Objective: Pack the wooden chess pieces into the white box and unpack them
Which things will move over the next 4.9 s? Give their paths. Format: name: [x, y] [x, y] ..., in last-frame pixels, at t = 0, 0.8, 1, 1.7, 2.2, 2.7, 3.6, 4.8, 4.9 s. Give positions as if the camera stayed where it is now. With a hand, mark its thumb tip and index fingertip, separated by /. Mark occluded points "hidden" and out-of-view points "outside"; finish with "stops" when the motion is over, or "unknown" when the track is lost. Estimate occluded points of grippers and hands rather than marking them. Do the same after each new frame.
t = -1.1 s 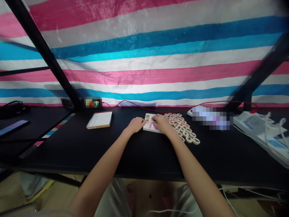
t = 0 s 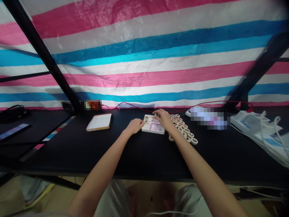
round wooden chess piece: [157, 116] [179, 144] [177, 145] [172, 142] stops
round wooden chess piece: [146, 121] [146, 121] [146, 121] [146, 121] [145, 121] [159, 120] [180, 146] stops
right hand: [154, 116]/[153, 114] [176, 146]/[179, 144] [174, 147]/[179, 146] [176, 144]/[173, 141] [147, 123]/[145, 120] [158, 121]/[158, 117] [181, 148]/[178, 145] [146, 118]/[147, 118] [147, 117]/[148, 117]

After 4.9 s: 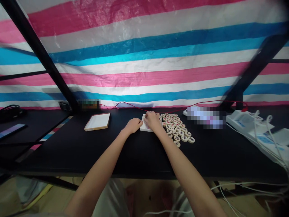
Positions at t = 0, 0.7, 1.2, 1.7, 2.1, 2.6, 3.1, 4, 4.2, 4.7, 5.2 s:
round wooden chess piece: [146, 116] [186, 148] [184, 143] [184, 143] [184, 144] [184, 144] [184, 144] [184, 144] [184, 144] hidden hidden
round wooden chess piece: [159, 119] [159, 119] [159, 119] [159, 117] [159, 116] [164, 115] [189, 146] [190, 145] stops
right hand: [146, 117]/[146, 117] [187, 150]/[186, 148] [178, 136]/[176, 134] [159, 117]/[158, 118] [159, 116]/[158, 116] [164, 117]/[163, 114] [191, 150]/[190, 145] [195, 149]/[193, 145] [194, 148]/[191, 144] [156, 123]/[157, 120] [152, 120]/[154, 117]

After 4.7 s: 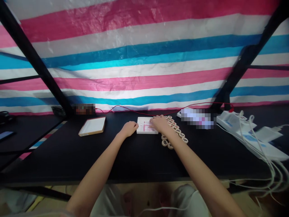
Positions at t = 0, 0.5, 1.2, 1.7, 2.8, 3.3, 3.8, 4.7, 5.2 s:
white box: [148, 125] [147, 126] [129, 120] stops
left hand: [138, 124]/[136, 129] [138, 125]/[136, 130] [120, 120]/[118, 123] [125, 117]/[126, 111] [147, 126]/[149, 127] [146, 127]/[149, 129] [144, 128]/[148, 129] [146, 130]/[149, 129] [146, 130]/[149, 129]
right hand: [151, 125]/[152, 123] [147, 122]/[149, 120] [149, 118]/[149, 119] [150, 119]/[149, 118] [147, 122]/[148, 124] [148, 123]/[148, 125] stops

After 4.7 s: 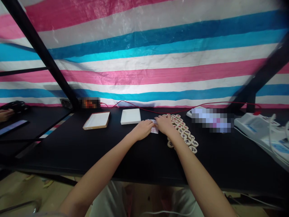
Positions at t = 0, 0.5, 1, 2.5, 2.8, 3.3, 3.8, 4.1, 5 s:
folded paper chessboard with red lines: [154, 128] [155, 129] [154, 129] [150, 116] [146, 112] [144, 109] [135, 112] [134, 114] [135, 117]
left hand: [151, 128]/[154, 128] [151, 128]/[154, 128] [151, 128]/[154, 128] [142, 113]/[138, 106] [138, 112]/[137, 112] [138, 112]/[137, 114] [132, 113]/[130, 114] [131, 116]/[129, 116] [131, 118]/[128, 119]
right hand: [156, 122]/[156, 120] [155, 121]/[156, 122] [155, 122]/[156, 123] [155, 113]/[155, 111] [153, 110]/[152, 106] [148, 110]/[150, 105] [140, 115]/[140, 116] [140, 116]/[140, 116] [141, 118]/[140, 114]

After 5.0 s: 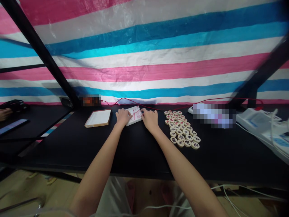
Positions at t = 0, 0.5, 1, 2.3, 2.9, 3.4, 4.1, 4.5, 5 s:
white box: [133, 116] [136, 117] [137, 119] [139, 120] [141, 119] stops
folded paper chessboard with red lines: [136, 115] [138, 117] [139, 117] [141, 118] [140, 118] stops
left hand: [132, 115]/[130, 116] [135, 117]/[133, 117] [135, 117]/[133, 118] [136, 120]/[135, 119] [138, 116]/[137, 116] [137, 118]/[137, 118] [136, 118]/[134, 118] stops
right hand: [143, 115]/[142, 111] [146, 118]/[145, 118] [147, 118]/[146, 119] [149, 120]/[147, 119] [147, 119]/[146, 119] [148, 120]/[147, 120] [145, 122]/[144, 122] [145, 123]/[143, 123] [144, 124]/[143, 124]

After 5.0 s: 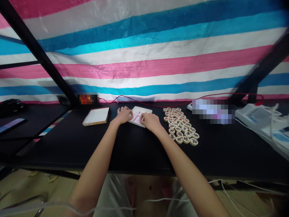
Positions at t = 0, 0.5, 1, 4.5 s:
folded paper chessboard with red lines: [137, 117] [137, 117] [139, 118] [143, 115]

